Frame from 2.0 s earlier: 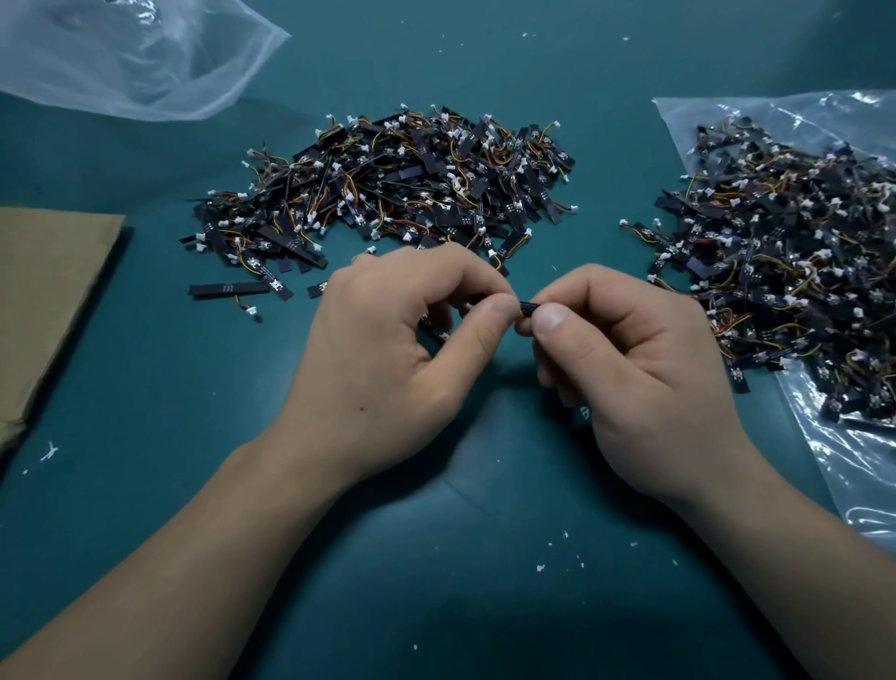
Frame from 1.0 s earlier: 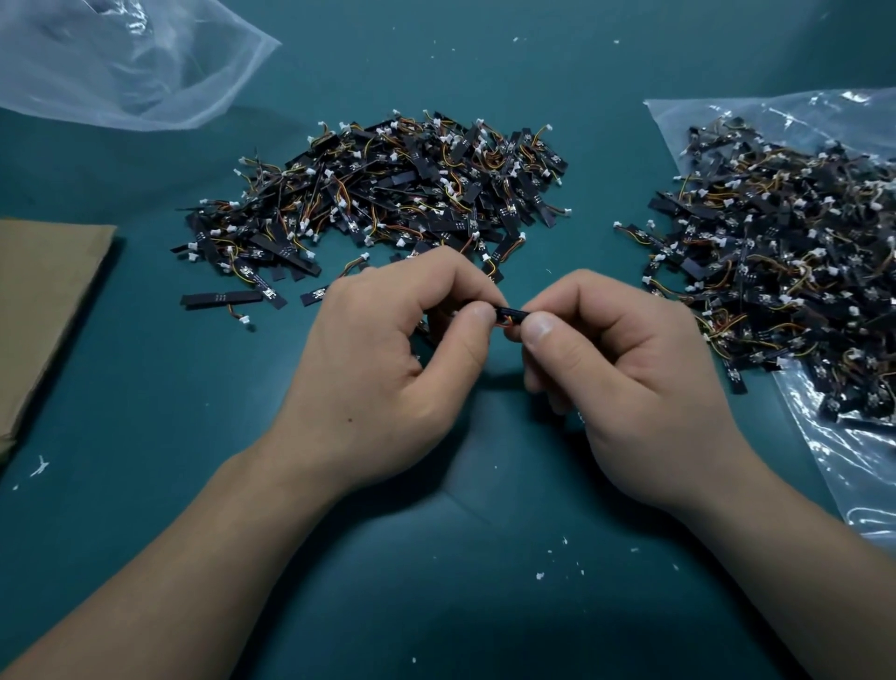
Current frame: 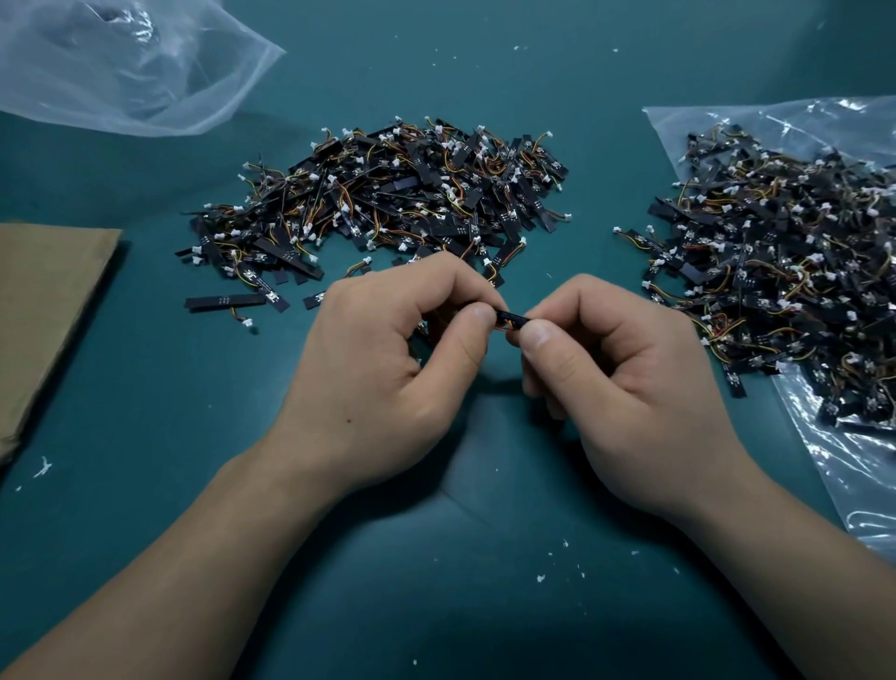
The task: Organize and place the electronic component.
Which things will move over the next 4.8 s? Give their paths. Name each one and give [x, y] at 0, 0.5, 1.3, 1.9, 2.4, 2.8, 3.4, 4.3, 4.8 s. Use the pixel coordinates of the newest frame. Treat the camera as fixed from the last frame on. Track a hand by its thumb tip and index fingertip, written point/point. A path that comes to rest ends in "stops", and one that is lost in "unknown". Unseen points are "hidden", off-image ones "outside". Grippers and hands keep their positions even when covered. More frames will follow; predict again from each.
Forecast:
black circuit strip with wired connector: hidden hidden [453, 320] [504, 319] [511, 312] [514, 312] [515, 312] [518, 318] [512, 313]
left hand: [480, 302]/[497, 318] [482, 306]/[497, 322] [439, 312]/[456, 311] [493, 274]/[503, 297] [511, 302]/[518, 300] [493, 307]/[508, 294] [492, 307]/[509, 312] [496, 302]/[509, 314] [494, 299]/[489, 336]
right hand: [524, 322]/[527, 354] [529, 331]/[558, 385] [528, 328]/[507, 336] [519, 320]/[501, 339] [554, 299]/[528, 348] [548, 304]/[529, 345] [542, 307]/[525, 342] [536, 316]/[515, 340] [529, 316]/[510, 348]

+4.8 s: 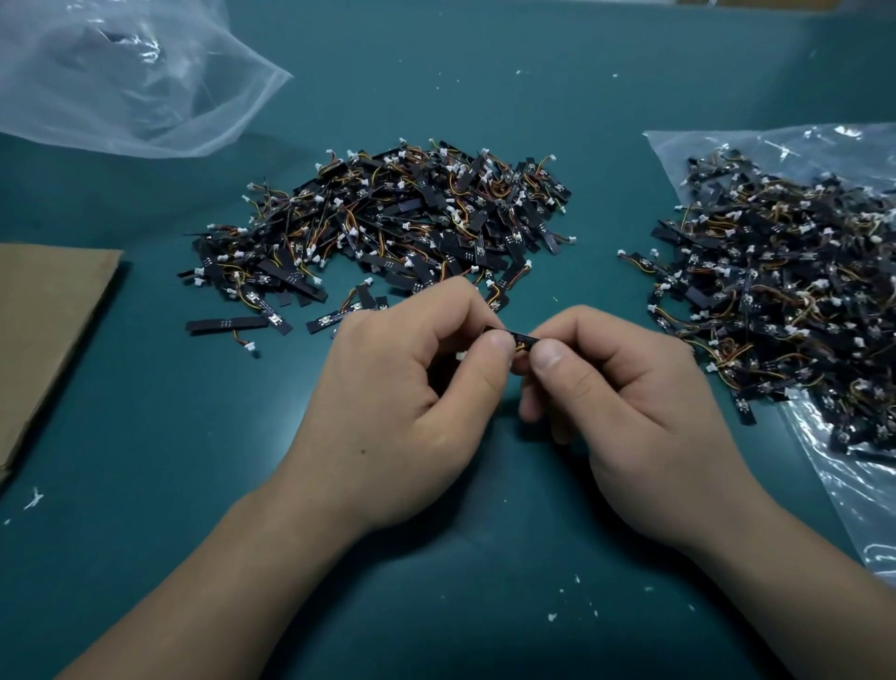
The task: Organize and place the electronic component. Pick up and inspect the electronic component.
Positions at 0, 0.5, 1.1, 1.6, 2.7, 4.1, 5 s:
black circuit strip with wired connector: [521, 341] [509, 358] [508, 367] [498, 373] [502, 377] hidden hidden
left hand: [502, 326]/[498, 364] [488, 354]/[475, 387] [480, 355]/[461, 392] [479, 357]/[459, 393] [471, 355]/[463, 392] [392, 326]/[438, 276] [488, 332]/[487, 353]
right hand: [538, 343]/[519, 375] [520, 355]/[519, 398] [517, 368]/[509, 406] [515, 380]/[523, 426] [512, 382]/[554, 438] [516, 356]/[505, 376] [529, 341]/[530, 370]

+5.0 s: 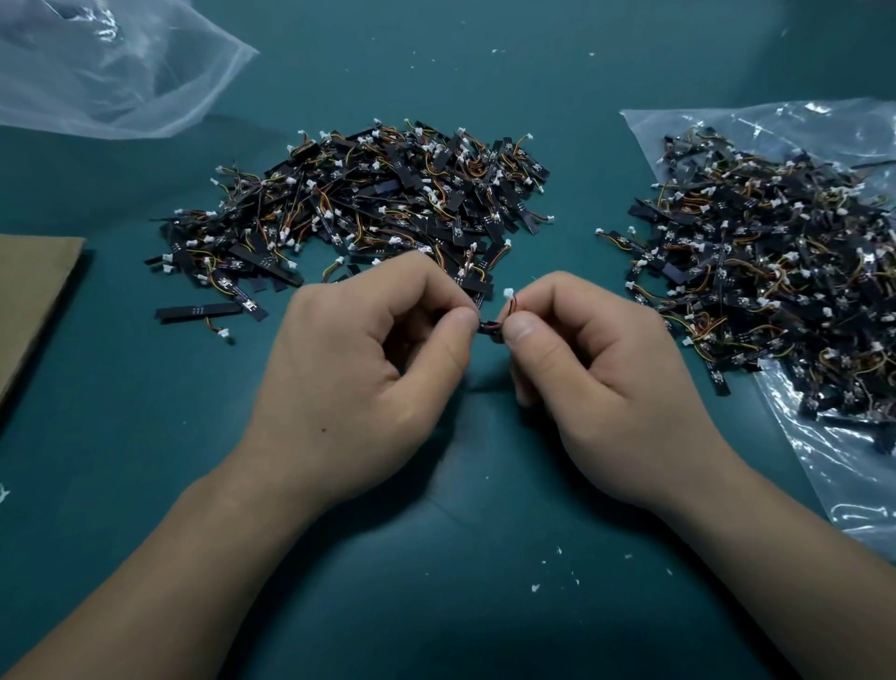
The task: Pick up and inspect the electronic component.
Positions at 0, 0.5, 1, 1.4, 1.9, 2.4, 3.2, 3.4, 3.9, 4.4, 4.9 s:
black circuit strip with wired connector: [490, 328] [488, 332] [488, 330] [486, 332] [487, 333] [488, 335] [487, 336] [485, 337] [481, 346] [485, 353] [483, 358]
left hand: [465, 310]/[465, 331] [462, 318]/[448, 354] [467, 317]/[444, 359] [466, 320]/[451, 357] [470, 326]/[454, 359] [468, 327]/[456, 359] [473, 329]/[458, 359] [471, 331]/[453, 362] [468, 335]/[437, 372] [469, 345]/[437, 378] [467, 344]/[435, 380]
right hand: [506, 318]/[509, 347] [501, 333]/[494, 365] [507, 313]/[513, 327] [498, 319]/[491, 337] [503, 312]/[511, 361] [503, 319]/[517, 362] [507, 323]/[519, 361] [503, 323]/[517, 360] [504, 326]/[515, 366] [505, 338]/[513, 377] [503, 342]/[511, 381]

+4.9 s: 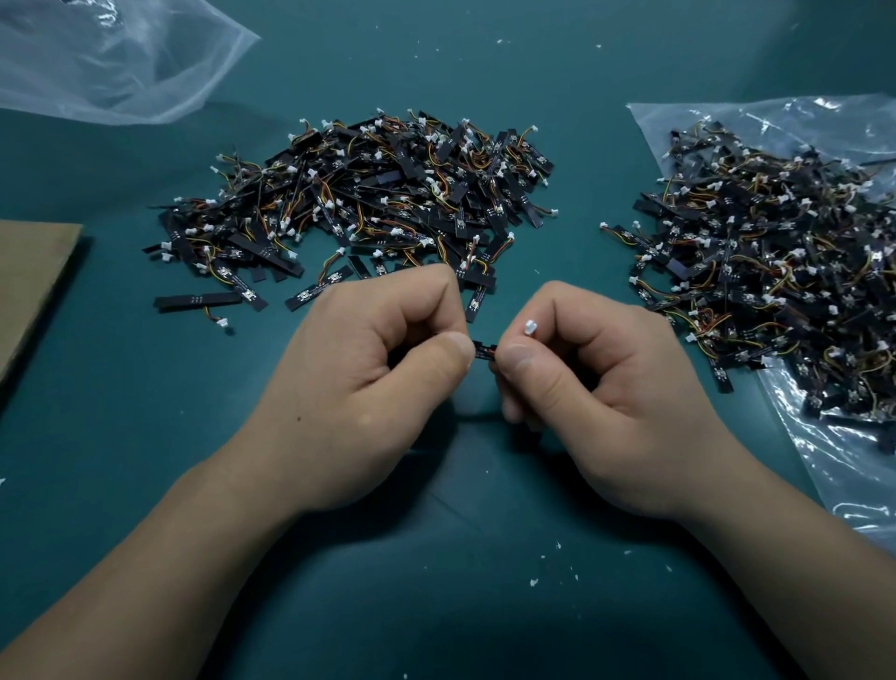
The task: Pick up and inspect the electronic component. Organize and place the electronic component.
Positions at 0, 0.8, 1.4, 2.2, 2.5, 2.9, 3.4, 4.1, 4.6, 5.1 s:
black circuit strip with wired connector: [475, 278] [475, 278] [475, 278] [475, 278] [466, 286] [497, 298] [483, 318] [483, 329] [488, 332] [486, 337]
left hand: [469, 336]/[436, 371] [468, 327]/[447, 361] [428, 272]/[460, 293] [437, 309]/[458, 296] [438, 310]/[458, 297] [438, 271]/[444, 267] [467, 283]/[439, 365] [467, 292]/[440, 366] [468, 294]/[452, 363] [469, 296]/[452, 365]
right hand: [506, 334]/[513, 374] [507, 329]/[513, 371] [559, 276]/[541, 264] [497, 340]/[486, 297] [486, 341]/[473, 313] [535, 305]/[528, 302] [522, 322]/[524, 308] [499, 313]/[507, 367] [516, 316]/[531, 377] [516, 322]/[524, 379]

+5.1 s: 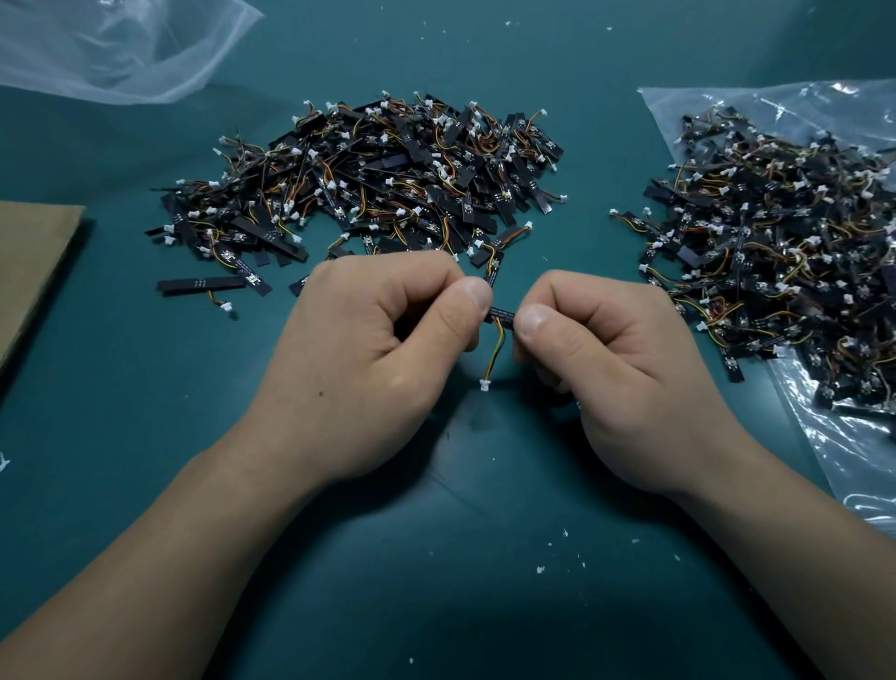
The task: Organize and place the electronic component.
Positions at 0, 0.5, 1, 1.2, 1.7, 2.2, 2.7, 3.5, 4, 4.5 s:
black circuit strip with wired connector: [500, 317] [503, 313] [499, 320] [498, 318] [748, 145] hidden hidden hidden hidden hidden
black circuit strip with wired connector: [493, 271] [493, 271] [493, 271] [493, 271] [493, 271] [492, 285] [483, 310] [491, 287] [491, 282] [501, 305]
left hand: [477, 280]/[460, 351] [478, 303]/[464, 354] [469, 306]/[449, 358] [473, 305]/[455, 359] [440, 257]/[464, 232] [481, 313]/[480, 322] [488, 321]/[460, 310] [476, 276]/[486, 287] [469, 284]/[464, 315] [482, 306]/[473, 333]
right hand: [526, 307]/[533, 366] [524, 304]/[516, 355] [518, 319]/[518, 369] [521, 318]/[516, 367] [643, 219]/[583, 234] [555, 274]/[517, 272] [514, 323]/[490, 292] [522, 296]/[515, 296] [527, 289]/[515, 298] [522, 287]/[516, 308]

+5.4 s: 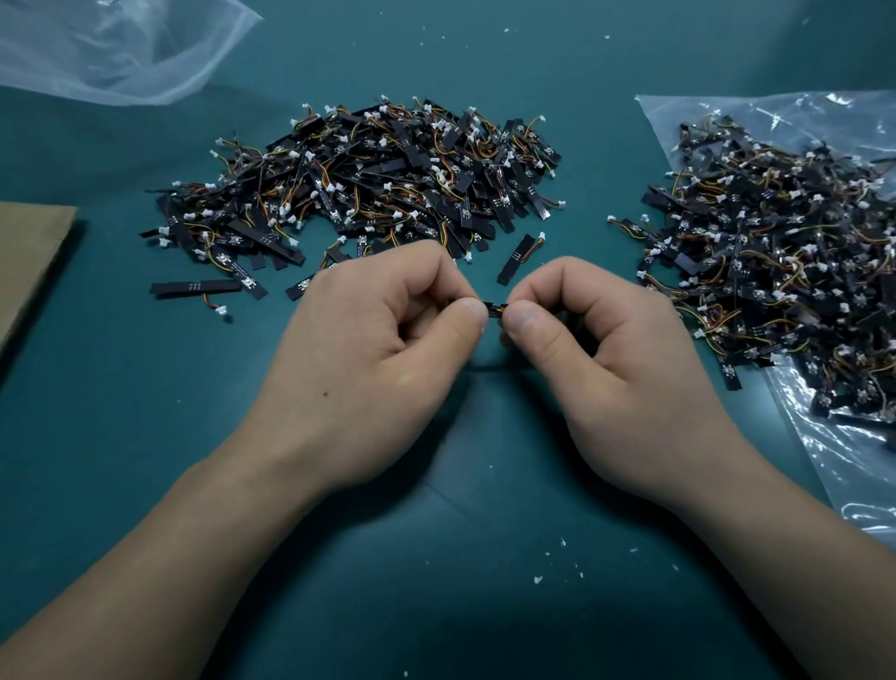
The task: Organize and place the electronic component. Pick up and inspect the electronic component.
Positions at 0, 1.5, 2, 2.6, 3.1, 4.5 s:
black circuit strip with wired connector: [515, 259] hidden [510, 281] [495, 288] [499, 303] [502, 313]
left hand: [481, 305]/[464, 337] [438, 252]/[470, 265] [429, 248]/[460, 264] [425, 249]/[456, 264] [485, 268]/[472, 329] [482, 304]/[476, 332]
right hand: [506, 307]/[514, 335] [487, 329]/[477, 272] [499, 334]/[511, 306] [515, 323]/[498, 314] [528, 309]/[521, 305] [523, 311]/[502, 361]

